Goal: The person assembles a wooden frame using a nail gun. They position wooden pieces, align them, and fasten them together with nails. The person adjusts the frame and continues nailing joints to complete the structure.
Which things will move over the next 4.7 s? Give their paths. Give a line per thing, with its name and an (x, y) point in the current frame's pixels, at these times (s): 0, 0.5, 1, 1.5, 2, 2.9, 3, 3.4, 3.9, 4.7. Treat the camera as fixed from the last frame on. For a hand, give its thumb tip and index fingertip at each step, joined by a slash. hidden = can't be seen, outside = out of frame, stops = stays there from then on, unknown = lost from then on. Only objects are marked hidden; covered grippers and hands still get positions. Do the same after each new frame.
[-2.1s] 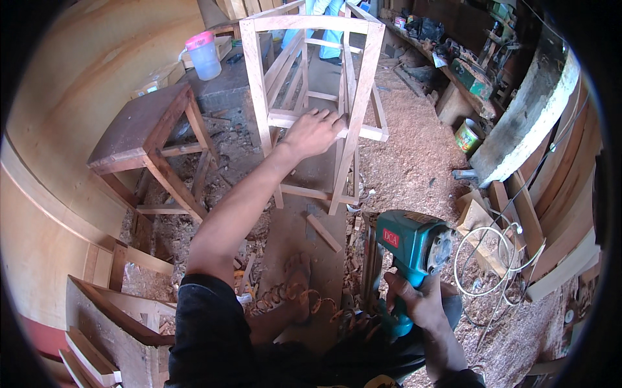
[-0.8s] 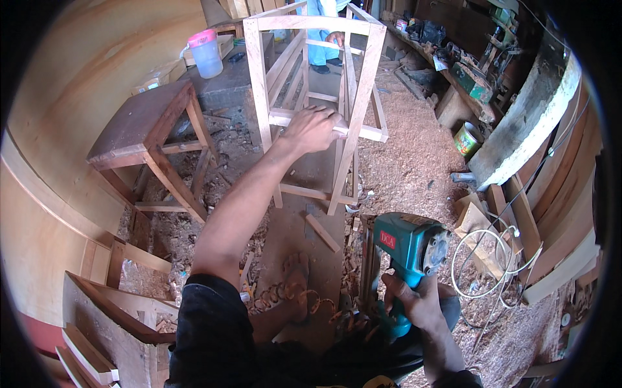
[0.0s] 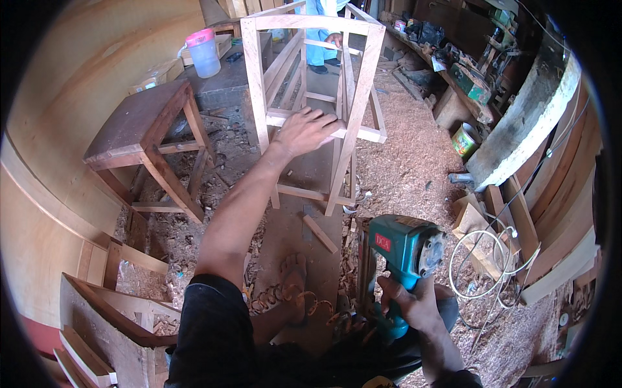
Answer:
teal pneumatic nail gun: (400, 264) (406, 263) (436, 256) (402, 198) (348, 187) (347, 229) (347, 232) (335, 217) (296, 178) (292, 170)
left hand: (330, 136)/(338, 125) (325, 130)/(337, 124) (323, 128)/(334, 118) (320, 126)/(330, 115) (320, 125)/(322, 122) (323, 126)/(322, 121) (323, 127)/(319, 117) (263, 120)/(250, 100) (277, 116)/(266, 103) (275, 120)/(272, 109)
right hand: (382, 285)/(386, 271) (387, 282)/(392, 273) (416, 281)/(412, 277) (385, 231)/(387, 205) (348, 219)/(363, 179) (351, 254)/(358, 217) (355, 257)/(356, 227) (351, 236)/(345, 202) (303, 210)/(310, 169) (297, 206)/(309, 158)

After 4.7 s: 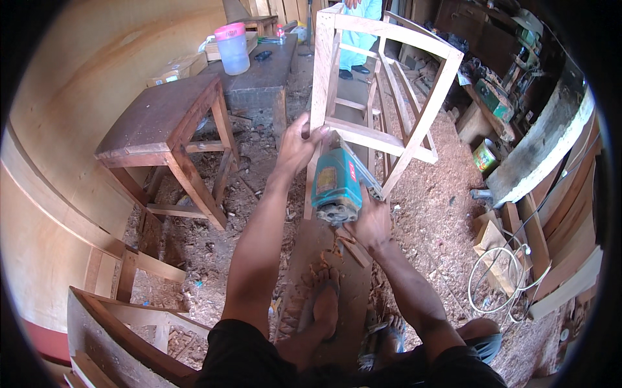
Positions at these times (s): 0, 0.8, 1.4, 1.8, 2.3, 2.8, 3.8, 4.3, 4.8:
teal pneumatic nail gun: (339, 184) (338, 185) (335, 183) (343, 194) (432, 221) (428, 188) (436, 182) (432, 181) (452, 228)
left hand: (326, 129)/(320, 117) (327, 128)/(321, 119) (327, 122)/(320, 121) (325, 123)/(318, 117) (315, 128)/(300, 112) (381, 159)/(376, 135) (375, 155)/(366, 135) (370, 152)/(364, 135) (383, 152)/(381, 132)
right hand: (341, 222)/(360, 173) (341, 219)/(358, 174) (336, 215)/(356, 174) (345, 223)/(358, 186) (432, 227)/(426, 218) (435, 204)/(421, 187) (442, 200)/(432, 184) (439, 201)/(427, 184) (454, 241)/(445, 220)

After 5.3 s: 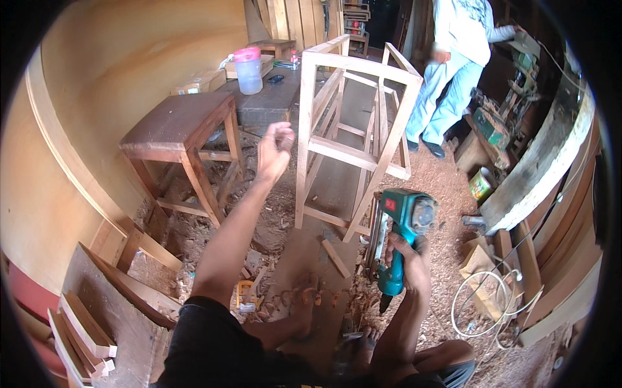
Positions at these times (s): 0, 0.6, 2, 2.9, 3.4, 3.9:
teal pneumatic nail gun: (400, 227) (428, 235) (201, 211) (251, 158) (266, 150) (265, 150)
light wooden frame: (354, 134) (355, 136) (373, 141) (361, 142) (356, 130) (351, 131)
left hand: (293, 135)/(287, 124) (316, 144)/(306, 134) (206, 191)/(202, 201) (252, 158)/(260, 159) (267, 155)/(275, 155) (267, 154)/(273, 156)
right hand: (391, 234)/(391, 234) (424, 234)/(423, 236) (273, 195)/(285, 158) (418, 134)/(416, 127) (402, 140)/(412, 137) (402, 143)/(405, 139)

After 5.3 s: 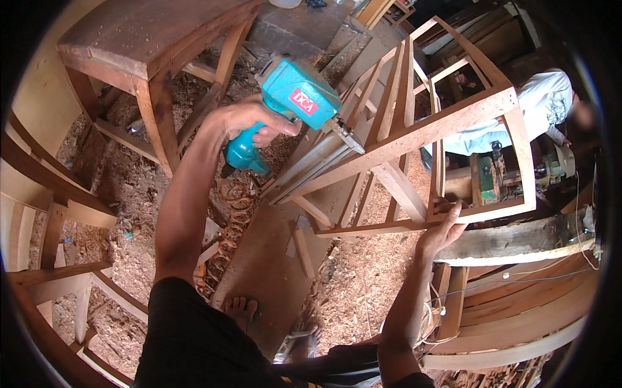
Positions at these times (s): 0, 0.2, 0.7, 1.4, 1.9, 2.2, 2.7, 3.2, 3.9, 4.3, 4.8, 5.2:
teal pneumatic nail gun: (294, 118) (264, 120) (273, 252) (287, 265) (297, 262) (278, 271) (343, 278) (337, 281) (346, 288) stops
light wooden frame: (408, 145) (415, 144) (417, 160) (409, 152) (406, 150) (406, 150) (406, 150) (406, 150) (406, 150) (375, 145) (411, 133) (443, 106)
left hand: (296, 126)/(296, 125) (261, 135)/(269, 131) (282, 264)/(278, 256) (297, 279)/(290, 274) (301, 266)/(304, 243) (317, 269)/(318, 251) (350, 291)/(345, 278) (335, 269)/(335, 264) (259, 254)/(261, 246) (283, 184)/(280, 162) (380, 136)/(371, 136) (506, 44)/(497, 48)
right hand: (458, 205)/(458, 198) (451, 204)/(450, 197) (450, 252)/(454, 249) (391, 199)/(397, 185) (375, 207)/(395, 183) (360, 254)/(368, 233) (368, 288)/(358, 292) (350, 283)/(341, 281) (364, 269)/(369, 270) (351, 222)/(356, 210) (439, 195)/(426, 197) (526, 118)/(519, 126)

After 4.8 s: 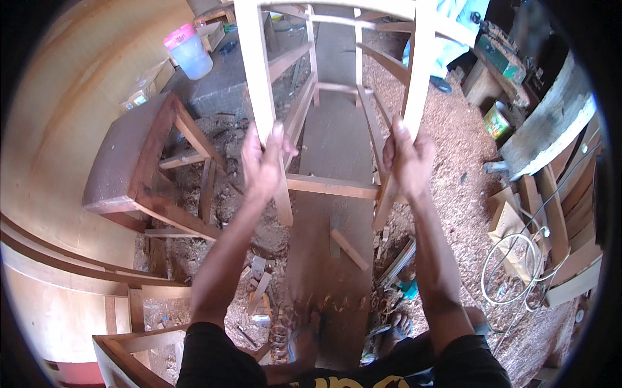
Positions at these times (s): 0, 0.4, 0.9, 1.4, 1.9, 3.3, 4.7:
teal pneumatic nail gun: (402, 277) (402, 277) (402, 277) (402, 277) (402, 277) (507, 276) (515, 26)
light wooden frame: (335, 87) (347, 36) (339, 77) (371, 143) (371, 143) (371, 143) (292, 133)
left hand: (278, 126)/(280, 129) outside outside (179, 82)/(187, 77) (269, 287)/(257, 278) outside/(187, 371) outside
right hand: (396, 121)/(390, 133) outside outside (492, 87)/(491, 79) (446, 210)/(444, 201) (498, 285)/(496, 290) (527, 39)/(509, 56)

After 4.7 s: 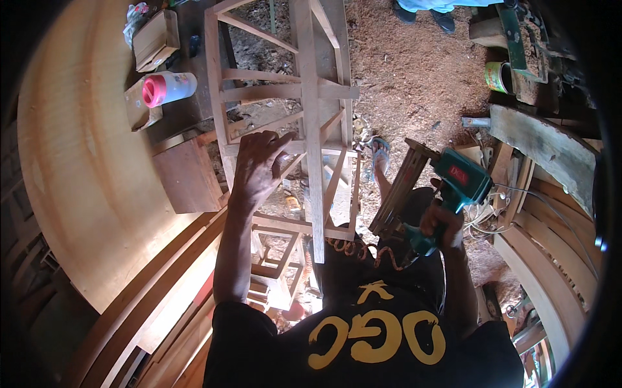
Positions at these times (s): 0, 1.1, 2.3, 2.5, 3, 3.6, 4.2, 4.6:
teal pneumatic nail gun: (439, 194) (423, 184) (405, 183) (403, 185) (405, 183) (404, 180) (398, 177) (395, 174)
light wooden frame: (287, 116) (301, 117) (299, 113) (296, 114) (289, 117) (297, 112) stops
left hand: (282, 155)/(293, 134) (284, 152)/(300, 130) (308, 139)/(307, 126) (315, 141)/(308, 138) (314, 144)/(312, 136) (315, 143)/(310, 144) stops
right hand: (437, 207)/(431, 182) (420, 201)/(414, 177) (404, 200)/(396, 177) (405, 200)/(402, 201) (407, 200)/(402, 199) (409, 194)/(404, 202) (400, 194)/(389, 173) (400, 194)/(388, 169)

